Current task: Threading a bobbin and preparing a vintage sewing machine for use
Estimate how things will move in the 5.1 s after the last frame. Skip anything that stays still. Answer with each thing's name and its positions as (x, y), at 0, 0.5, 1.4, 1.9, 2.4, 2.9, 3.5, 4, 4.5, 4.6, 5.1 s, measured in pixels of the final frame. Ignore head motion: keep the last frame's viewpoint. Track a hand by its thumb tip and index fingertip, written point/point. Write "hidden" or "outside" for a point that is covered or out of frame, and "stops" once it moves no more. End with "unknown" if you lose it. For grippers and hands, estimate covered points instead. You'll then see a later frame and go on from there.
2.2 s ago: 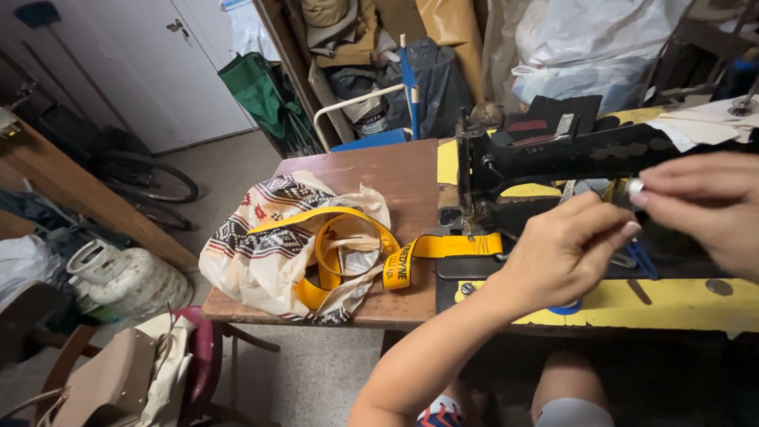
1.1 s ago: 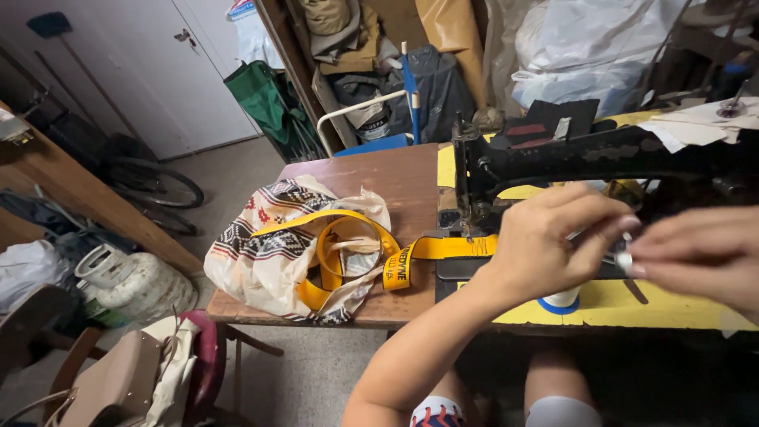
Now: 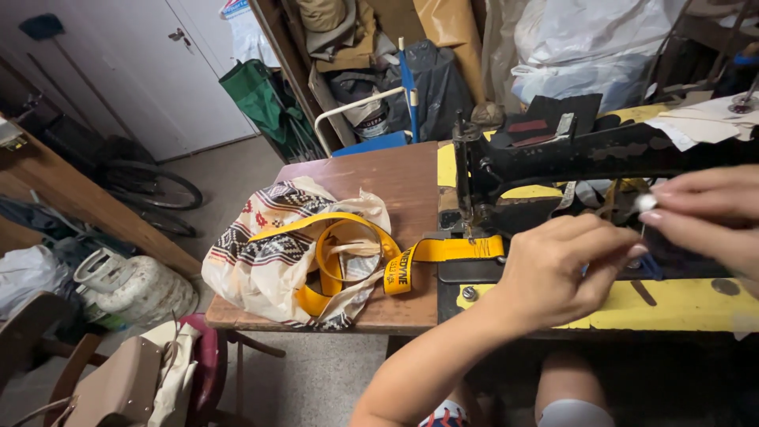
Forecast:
small metal bobbin with white thread: (645, 204) (638, 286) (647, 289) (658, 254) (644, 229) (624, 273) (645, 239) (668, 231) (649, 283) (670, 219) (662, 240)
white thread strand: (643, 230) (630, 265) hidden hidden (633, 251) hidden hidden hidden hidden hidden hidden
left hand: (633, 250)/(635, 236) (621, 243)/(627, 243) (640, 269)/(636, 267) (625, 266)/(631, 266) (616, 269)/(626, 266) (614, 262)/(623, 255) (629, 266)/(630, 262) (648, 261)/(652, 253) (620, 245)/(627, 237) (630, 249)/(632, 240) (611, 252)/(617, 252)
right hand: (656, 228)/(652, 203) (661, 308)/(637, 279) (654, 295)/(650, 283) (680, 278)/(660, 249) (657, 246)/(654, 227) (639, 279)/(628, 266) (672, 265)/(652, 242) (680, 248)/(680, 227) (659, 294)/(651, 271) (676, 225)/(662, 216) (672, 249)/(648, 238)

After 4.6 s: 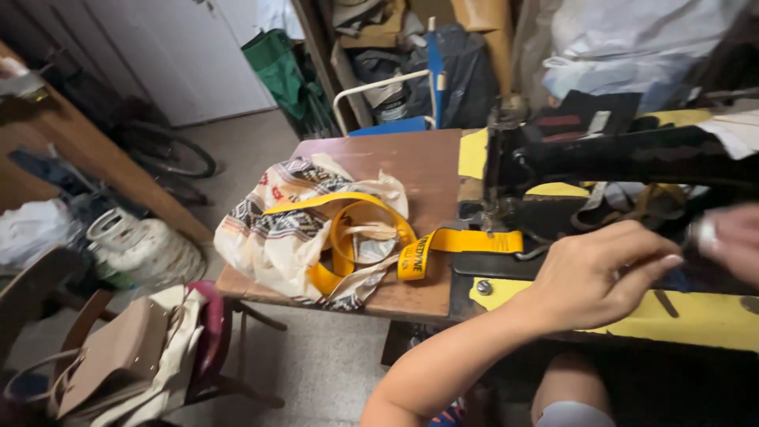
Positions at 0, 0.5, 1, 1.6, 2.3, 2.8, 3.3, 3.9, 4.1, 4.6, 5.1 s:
small metal bobbin with white thread: (703, 234) (700, 255) (673, 306) (681, 252) (666, 281) (695, 220) (668, 237) (683, 242) (660, 243) (642, 257) (649, 273)
white thread strand: hidden hidden (664, 278) hidden hidden (682, 245) hidden hidden hidden hidden hidden
left hand: (673, 262)/(674, 253) (651, 264)/(655, 263) (653, 256)/(659, 252) (661, 268)/(667, 263) (661, 257)/(664, 253) (668, 266)/(674, 261) (655, 259)/(659, 251) (658, 250)/(663, 244) (653, 250)/(656, 243) (640, 241)/(644, 240) (646, 255)/(655, 250)
right hand: (709, 241)/(695, 230) (711, 266)/(684, 252) (686, 320)/(684, 307) (694, 272)/(691, 247) (682, 308)/(673, 285) (706, 237)/(709, 222) (680, 243)/(681, 230) (692, 255)/(688, 231) (669, 254)/(661, 246) (649, 268)/(651, 254) (657, 276)/(657, 272)

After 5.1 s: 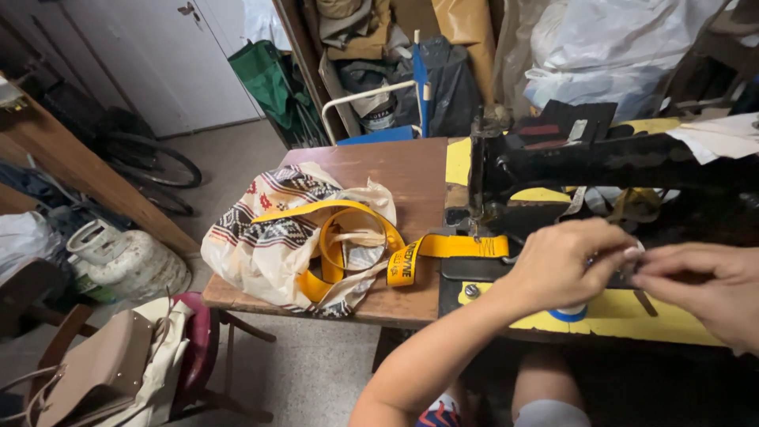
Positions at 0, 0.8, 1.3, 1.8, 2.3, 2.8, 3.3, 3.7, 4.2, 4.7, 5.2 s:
small metal bobbin with white thread: (630, 272) (641, 251) (621, 278) (638, 232) (637, 259) (646, 211) (627, 260) (629, 237) (648, 237) (651, 246) (651, 234)
left hand: (626, 253)/(634, 248) (626, 243)/(634, 241) (620, 245)/(625, 241) (614, 240)/(623, 230) (623, 240)/(628, 235) (629, 250)/(632, 242) (621, 232)/(631, 236) (619, 249)/(620, 242) (630, 248)/(632, 241) (640, 252)/(640, 247) (647, 259)/(646, 250)
right hand: (637, 275)/(637, 270) (648, 257)/(643, 248) (630, 284)/(632, 282) (648, 251)/(647, 237) (645, 276)/(644, 264) (653, 220)/(653, 212) (631, 271)/(631, 253) (635, 243)/(633, 226) (651, 243)/(653, 220) (657, 251)/(657, 234) (656, 238)/(662, 225)

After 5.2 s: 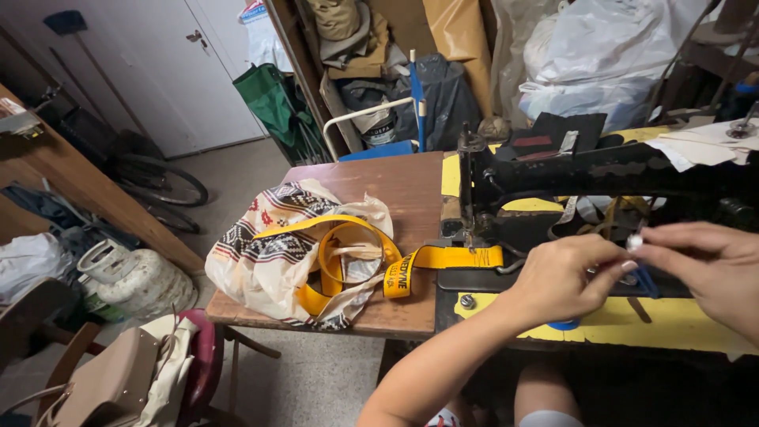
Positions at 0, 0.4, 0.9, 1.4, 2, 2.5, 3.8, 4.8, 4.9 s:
small metal bobbin with white thread: (634, 242) (645, 232) (647, 235) (617, 281) (632, 272) (644, 246) (634, 268) (641, 241) (630, 250)
left hand: (628, 267)/(628, 257) (627, 256)/(631, 252) (618, 252)/(624, 250) (609, 247)/(606, 249) (616, 255)/(623, 254) (617, 261)/(626, 252) (617, 266)/(625, 263) stops
right hand: (639, 246)/(644, 233) (653, 240)/(656, 221) (655, 246)/(653, 223) (625, 287)/(623, 270) (641, 282)/(637, 261) (653, 257)/(650, 232) (640, 274)/(636, 258) (652, 248)/(653, 229) (638, 251)/(636, 239)

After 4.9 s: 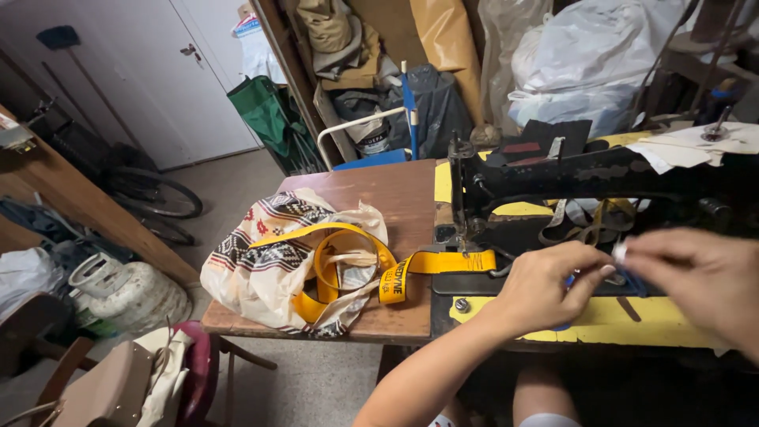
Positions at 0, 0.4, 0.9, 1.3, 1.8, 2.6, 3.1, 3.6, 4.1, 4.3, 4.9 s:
small metal bobbin with white thread: (619, 253) (618, 242) (622, 241) (620, 233) (612, 252) (614, 257) (604, 297) (620, 244) (621, 251) (619, 253) (632, 259)
white thread strand: hidden hidden hidden (616, 253) hidden hidden (605, 279) hidden hidden hidden hidden
right hand: (627, 254)/(624, 242) (624, 245)/(626, 231) (630, 242)/(631, 228) (624, 236)/(629, 224) (619, 255)/(618, 243) (620, 262)/(619, 245) (613, 309)/(606, 292) (629, 249)/(628, 236) (629, 253)/(630, 240) (627, 256)/(626, 242) (643, 267)/(633, 246)

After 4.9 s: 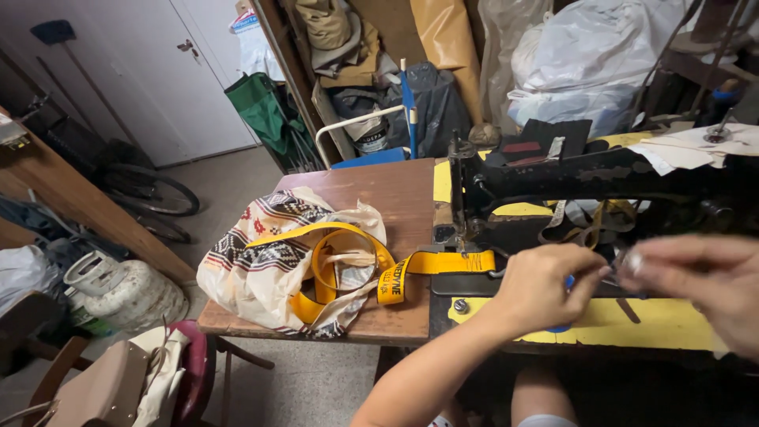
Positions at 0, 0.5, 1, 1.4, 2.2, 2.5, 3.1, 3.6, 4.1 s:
small metal bobbin with white thread: (631, 262) (622, 258) (608, 309) (611, 298) (614, 301) (627, 263) (617, 305) (616, 303) (621, 312)
left hand: (602, 272)/(603, 270) (590, 273)/(599, 265) (602, 274)/(608, 270) (601, 269)/(606, 264) (608, 272)/(612, 268) stops
right hand: (642, 270)/(632, 248) (627, 258)/(630, 248) (617, 321)/(612, 305) (621, 307)/(611, 291) (625, 302)/(620, 288) (633, 266)/(630, 254) (627, 315)/(620, 298) (622, 312)/(615, 299) (626, 321)/(619, 305)

